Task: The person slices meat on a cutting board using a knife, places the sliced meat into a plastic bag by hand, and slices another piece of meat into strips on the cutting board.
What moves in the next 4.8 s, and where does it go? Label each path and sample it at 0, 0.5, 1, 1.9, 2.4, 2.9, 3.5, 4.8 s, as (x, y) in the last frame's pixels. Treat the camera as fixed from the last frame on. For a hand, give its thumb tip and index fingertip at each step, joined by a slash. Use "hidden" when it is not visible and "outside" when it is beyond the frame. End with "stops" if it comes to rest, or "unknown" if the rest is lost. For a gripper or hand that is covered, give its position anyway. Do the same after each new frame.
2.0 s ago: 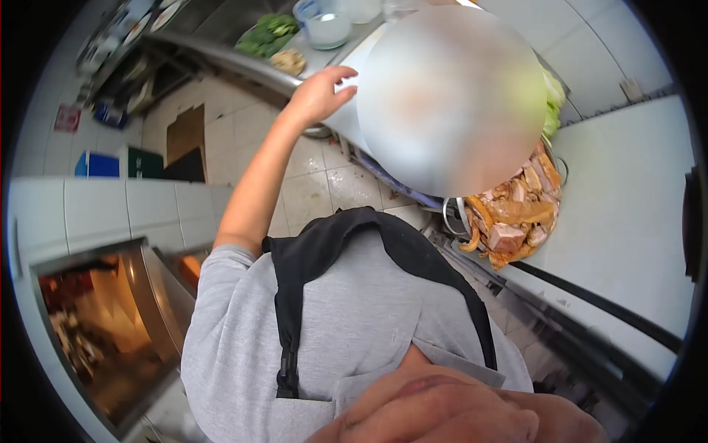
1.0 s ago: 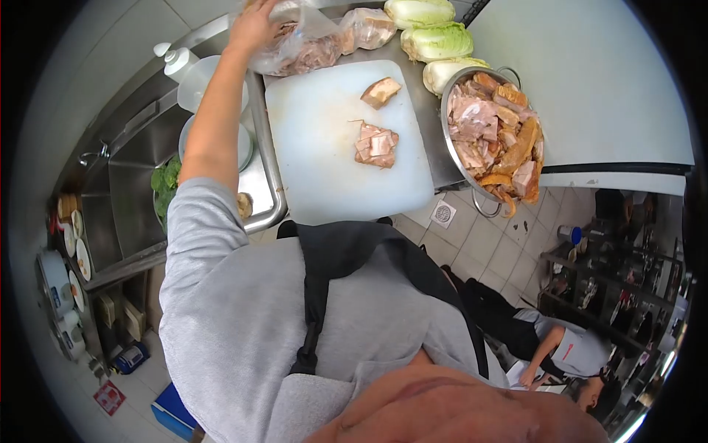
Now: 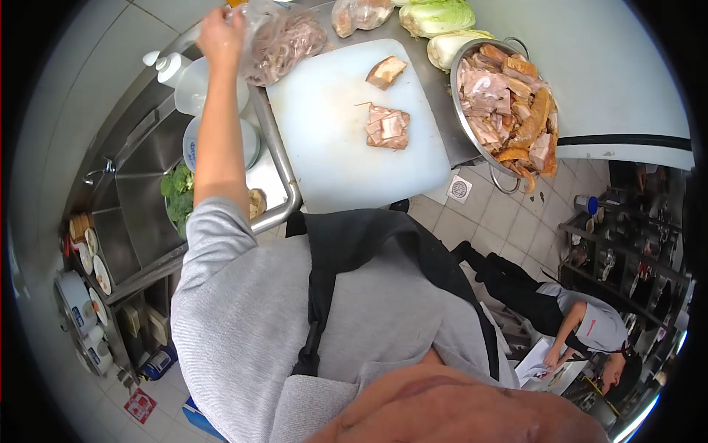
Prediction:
clear plastic bag of meat strips: (260, 20) (266, 38) (267, 46) stops
steel cleaver: hidden hidden (454, 246) (437, 180) (443, 181) (444, 177) stops
small meat slices: (392, 126) (392, 126) (392, 126) (392, 126) (389, 124) (377, 108) (389, 124) (331, 57)
left hand: (240, 13)/(229, 13) (320, 53)/(315, 44) (272, 78)/(256, 61) (351, 139)/(343, 119) (392, 134)/(383, 116) (380, 121)/(366, 103) (392, 133)/(383, 117) (340, 76)/(337, 65)
right hand: (436, 275)/(442, 259) (454, 281)/(459, 260) (467, 287)/(469, 252) (453, 222)/(453, 186) (455, 217)/(457, 184) (455, 217)/(458, 183) stops

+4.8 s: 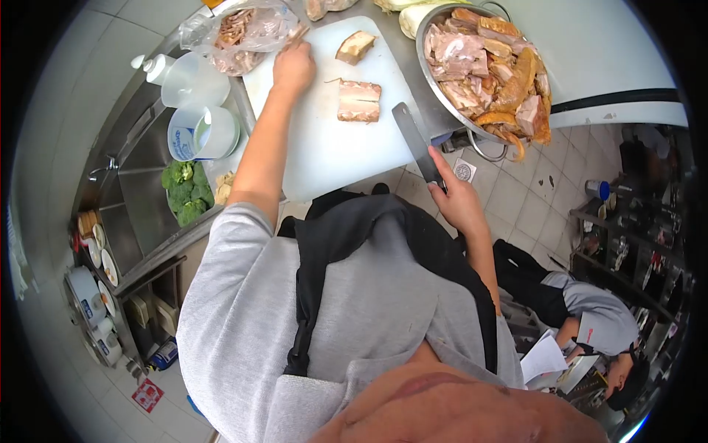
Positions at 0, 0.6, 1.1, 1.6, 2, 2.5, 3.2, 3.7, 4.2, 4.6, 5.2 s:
steel cleaver: (416, 144) (413, 141) (413, 141) (424, 142) (425, 144) (423, 146) (349, 149) (348, 142) (320, 131) (315, 131) (307, 134)
pale rectangular meat piece: (358, 112) (358, 112) (358, 112) (360, 122) (379, 117) (375, 128) (317, 136) (316, 134) (294, 124) (300, 115) (306, 115)
browned rectangular meat piece: (360, 91) (361, 94) (328, 84) (321, 81) stops
left hand: (308, 57)/(306, 47) (354, 103)/(346, 85) (327, 92)/(313, 79) (351, 119)/(339, 95) (379, 131)/(371, 105) (362, 135)/(361, 116) (299, 130)/(295, 114) (317, 155)/(299, 118) (297, 140)/(279, 110) (300, 124)/(287, 104) (298, 113)/(289, 104)
right hand: (432, 188)/(434, 147) (428, 184)/(428, 145) (430, 185)/(428, 146) (434, 180)/(439, 141) (430, 178)/(442, 142) (428, 183)/(440, 146) (383, 180)/(373, 148) (381, 172)/(369, 143) (347, 166)/(338, 136) (339, 169)/(331, 134) (336, 179)/(318, 138)

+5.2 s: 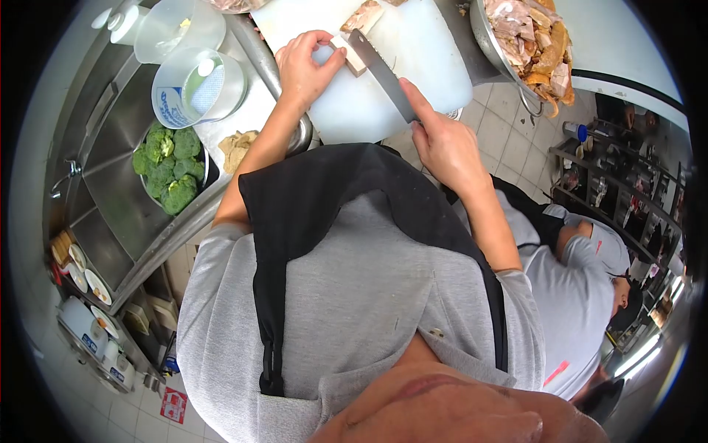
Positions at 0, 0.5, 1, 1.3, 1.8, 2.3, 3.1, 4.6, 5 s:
steel cleaver: (384, 75) (380, 73) (367, 56) (368, 58) (365, 58) (381, 80) (380, 75) (355, 50) (348, 45)
right hand: (419, 127)/(404, 81) (419, 122)/(401, 77) (405, 99)/(385, 54) (404, 99)/(383, 55) (398, 99)/(380, 57) (413, 119)/(399, 78) (415, 121)/(400, 74) (389, 96)/(372, 53) (381, 85)/(366, 44)

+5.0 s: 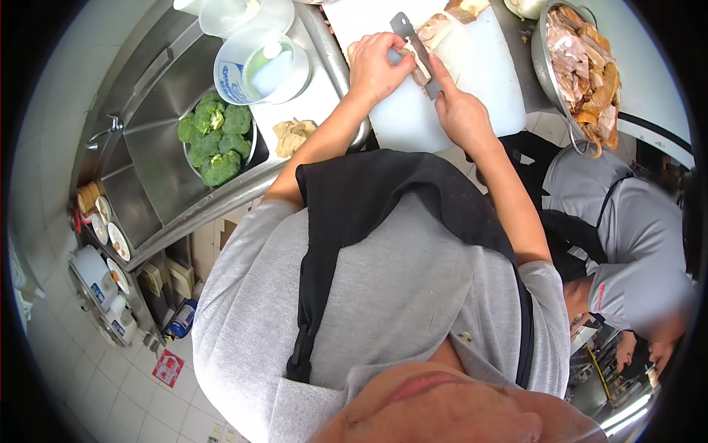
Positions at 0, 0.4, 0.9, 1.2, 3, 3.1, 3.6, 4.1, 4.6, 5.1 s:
steel cleaver: (417, 55) (447, 72) (450, 79) (446, 76) stops
clear plastic container: (246, 16) (246, 16) (246, 16) (245, 6) hidden (198, 91) (216, 71) (229, 73) stops
plastic tub with blue label: (261, 66) (261, 66) (261, 66) (261, 66) (261, 66) (261, 66) (261, 66) (261, 66) (257, 65) (226, 4)
left hand: (410, 57)/(400, 48) (354, 96)/(338, 89) (194, 25)/(154, 39) outside/(167, 2) (146, 95)/(153, 97) (149, 111)/(156, 111) (219, 89)/(229, 88) (197, 82)/(208, 84) (219, 77)/(227, 84) (194, 22)/(210, 31)
right hand: (443, 99)/(434, 58) (469, 115)/(465, 75) stops

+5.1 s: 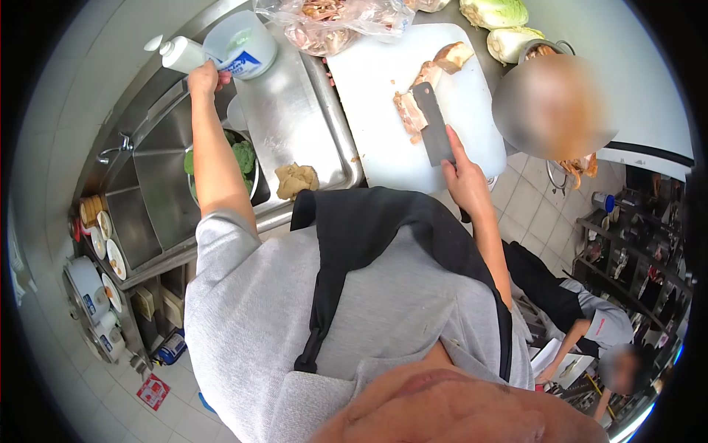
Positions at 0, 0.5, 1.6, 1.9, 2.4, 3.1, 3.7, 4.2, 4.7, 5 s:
steel cleaver: (433, 124) (432, 125) (476, 138) (477, 138) (467, 133) (464, 132) (441, 117) (447, 125) (437, 117) (447, 120)
pale rectangular meat piece: (409, 112) (409, 112) (416, 115) (414, 116) (414, 116) (422, 123) stops
left hand: (211, 60)/(224, 71) (211, 56)/(225, 60) (420, 109)/(403, 90) (430, 90)/(410, 72) (423, 123)/(407, 97) (424, 123)/(423, 107) stops
right hand: (447, 165)/(451, 128) (446, 165)/(450, 128) (489, 175)/(488, 137) (490, 175)/(488, 138) (481, 172)/(477, 134) (478, 169)/(472, 130) (464, 156)/(450, 118) (468, 165)/(458, 125) (461, 161)/(447, 123) (464, 157)/(454, 118)

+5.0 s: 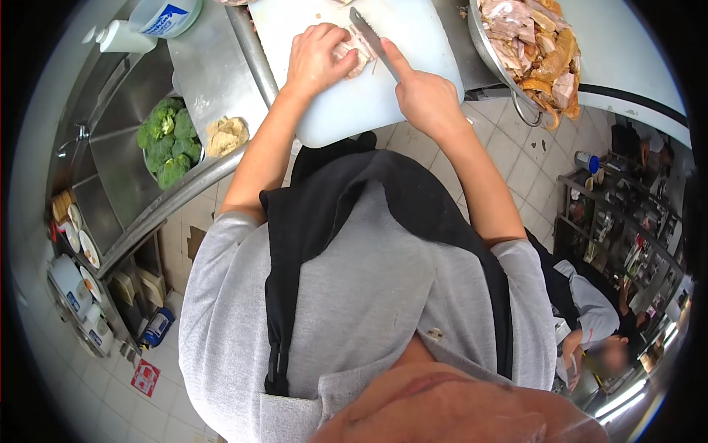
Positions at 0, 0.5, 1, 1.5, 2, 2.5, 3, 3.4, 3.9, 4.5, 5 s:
steel cleaver: (375, 44) (376, 47) (373, 54) (355, 33) (371, 56) (356, 35) (370, 56) (358, 42) (362, 57) (367, 63) (364, 54)
left hand: (352, 52)/(347, 39) (353, 51)/(348, 38) (352, 52)/(348, 40) (353, 52)/(349, 40) (348, 52)/(346, 42) (351, 52)/(348, 40) (344, 61)/(343, 47) (345, 63)/(345, 48) (344, 60)/(340, 46) (344, 63)/(338, 49) (340, 61)/(334, 49)
right hand: (402, 85)/(383, 41) (403, 83)/(383, 40) (407, 100)/(384, 53) (391, 79)/(369, 39) (406, 98)/(382, 53) (391, 76)/(367, 36) (406, 94)/(379, 51) (397, 77)/(369, 39) (406, 98)/(373, 59) (409, 102)/(379, 60) (407, 92)/(378, 51)

